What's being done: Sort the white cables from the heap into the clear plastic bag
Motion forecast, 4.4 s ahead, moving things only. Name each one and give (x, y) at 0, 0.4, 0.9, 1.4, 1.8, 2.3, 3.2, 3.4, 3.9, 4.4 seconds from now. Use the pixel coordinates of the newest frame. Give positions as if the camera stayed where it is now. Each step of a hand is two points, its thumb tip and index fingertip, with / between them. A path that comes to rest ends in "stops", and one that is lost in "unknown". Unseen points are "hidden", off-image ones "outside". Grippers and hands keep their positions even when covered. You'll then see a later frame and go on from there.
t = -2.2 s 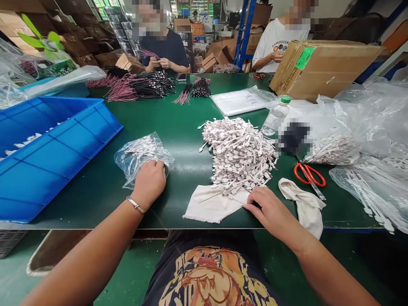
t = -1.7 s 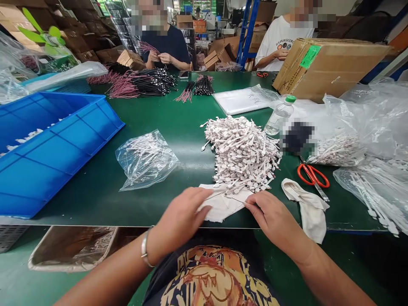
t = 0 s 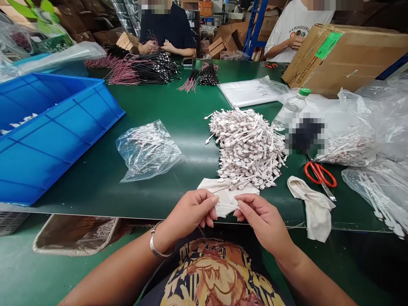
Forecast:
crumpled white wiping rag: (314, 207) (314, 207) (314, 207) (314, 207) (314, 207) (314, 207) (314, 207) (300, 186) (308, 186) (272, 206)
short white cable: (227, 203) (224, 213) (179, 189) (156, 162) hidden hidden hidden hidden hidden hidden
short white cable: hidden hidden hidden hidden hidden hidden (234, 173) (228, 179) (219, 197) (215, 199)
left hand: (219, 196)/(215, 212) (220, 216)/(222, 220) (180, 189)/(184, 190) (161, 169)/(162, 173) (158, 166)/(161, 170) (184, 166)/(183, 168) (236, 175)/(235, 175) (236, 180)/(234, 178) (211, 203)/(215, 195) (211, 208)/(216, 202)
right hand: (241, 203)/(235, 199) (234, 210)/(228, 196) (226, 221)/(218, 203) (232, 222)/(223, 215) (237, 220)/(229, 212) (247, 215)/(240, 207) (263, 210)/(259, 204) (297, 192)/(301, 183) (306, 184)/(305, 178) (226, 203)/(217, 202)

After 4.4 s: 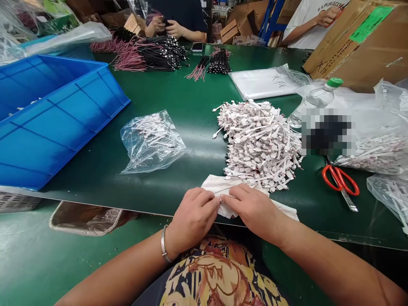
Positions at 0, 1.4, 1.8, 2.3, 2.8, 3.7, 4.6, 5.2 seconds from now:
crumpled white wiping rag: (284, 211) (307, 191) stops
short white cable: (221, 199) (233, 190) (235, 210) (234, 211) (150, 161) hidden hidden hidden
left hand: (216, 208)/(222, 202) (223, 199)/(224, 202) (226, 215)/(227, 206) (226, 217)/(226, 211) (153, 162)/(154, 159) (163, 154)/(166, 156) (237, 178)/(239, 174) (240, 172)/(238, 172)
right hand: (232, 204)/(223, 202) (244, 199)/(235, 196) (255, 216)/(247, 210) (251, 217)/(246, 208) (250, 214)/(245, 206) (262, 210)/(247, 201) (252, 207)/(249, 206) (258, 184)/(255, 170)

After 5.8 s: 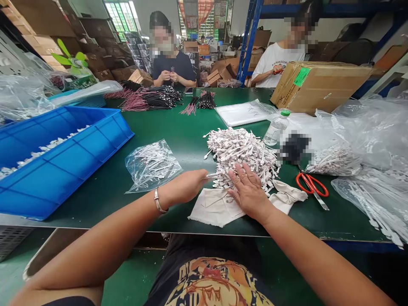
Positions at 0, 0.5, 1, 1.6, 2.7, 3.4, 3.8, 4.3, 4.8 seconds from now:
small bunch of white cables: (212, 176) (209, 171) (207, 171) (205, 173) (210, 175) (200, 171) stops
left hand: (210, 181)/(206, 186) (213, 177)/(219, 177) (211, 175)/(216, 175) (210, 176)/(214, 176) (215, 169)/(224, 173) (200, 160)/(205, 161) stops
right hand: (230, 189)/(229, 172) (209, 176)/(208, 179) (210, 174)/(203, 165) (210, 174)/(202, 165) (205, 180)/(204, 188) (208, 179)/(208, 182) (212, 173)/(213, 180) (214, 171)/(215, 178) (211, 174)/(208, 176)

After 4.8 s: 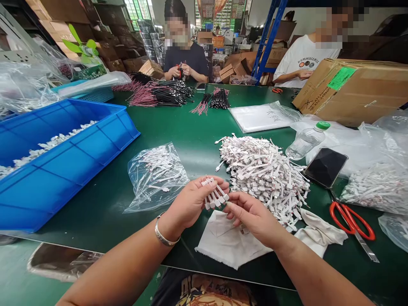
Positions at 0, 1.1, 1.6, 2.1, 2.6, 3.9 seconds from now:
small bunch of white cables: (214, 194) (218, 197) (217, 196) (218, 196) (220, 197) (231, 215)
left hand: (217, 182)/(222, 181) (218, 184)/(224, 183) (219, 184)/(225, 183) (217, 183)/(224, 182) (218, 183)/(227, 184) (235, 215)/(250, 214)
right hand: (230, 203)/(224, 201) (233, 196)/(232, 206) (227, 206)/(227, 212) (224, 207)/(223, 213) (225, 211)/(227, 217) (243, 194)/(215, 217)

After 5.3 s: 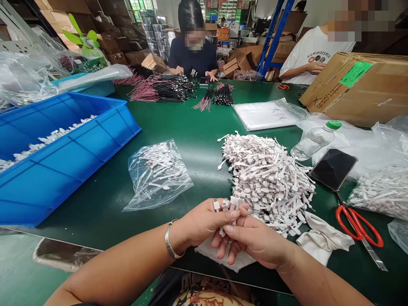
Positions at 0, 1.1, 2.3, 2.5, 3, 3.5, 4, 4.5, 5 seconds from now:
small bunch of white cables: (228, 212) (233, 205) (236, 202) stops
left hand: (240, 213)/(247, 215) (229, 189)/(237, 195) (224, 189)/(222, 180) (200, 168)/(207, 184) (231, 195)/(227, 202) (233, 201)/(230, 201) (231, 199)/(223, 203) (238, 202)/(245, 201) (237, 200)/(239, 212)
right hand: (221, 226)/(216, 240) (227, 210)/(220, 221) (230, 203)/(224, 216) (230, 203)/(222, 211) (230, 205)/(224, 217) (231, 203)/(225, 217) (228, 208)/(223, 222) (232, 203)/(229, 216) (231, 205)/(228, 219)

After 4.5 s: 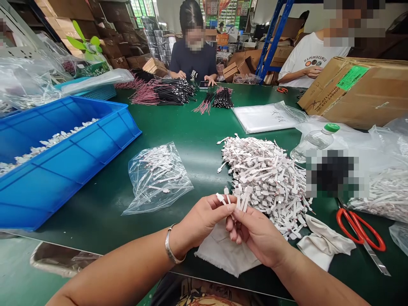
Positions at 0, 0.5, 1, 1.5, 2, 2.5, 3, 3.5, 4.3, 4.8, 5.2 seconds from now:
small bunch of white cables: (234, 205) (233, 205) (227, 209) (227, 209) (225, 212) (224, 212) (224, 210) (225, 209) (221, 243) (223, 254) (193, 237)
left hand: (237, 205)/(244, 204) (236, 203)/(238, 215) (235, 207)/(232, 227) (234, 203)/(233, 218) (232, 207)/(226, 228) (239, 210)/(231, 217) (234, 209)/(230, 218) (238, 208)/(237, 218) (207, 248)/(209, 245) (232, 287)/(236, 303) (155, 236)/(158, 217)
right hand: (232, 206)/(229, 219) (231, 209)/(228, 223) (224, 217)/(221, 236) (225, 215)/(221, 234) (224, 218)/(217, 233) (221, 220)/(217, 241) (222, 219)/(219, 235) (224, 220)/(224, 241) (217, 249)/(222, 262) (217, 259)/(202, 239) (182, 252)/(178, 238)

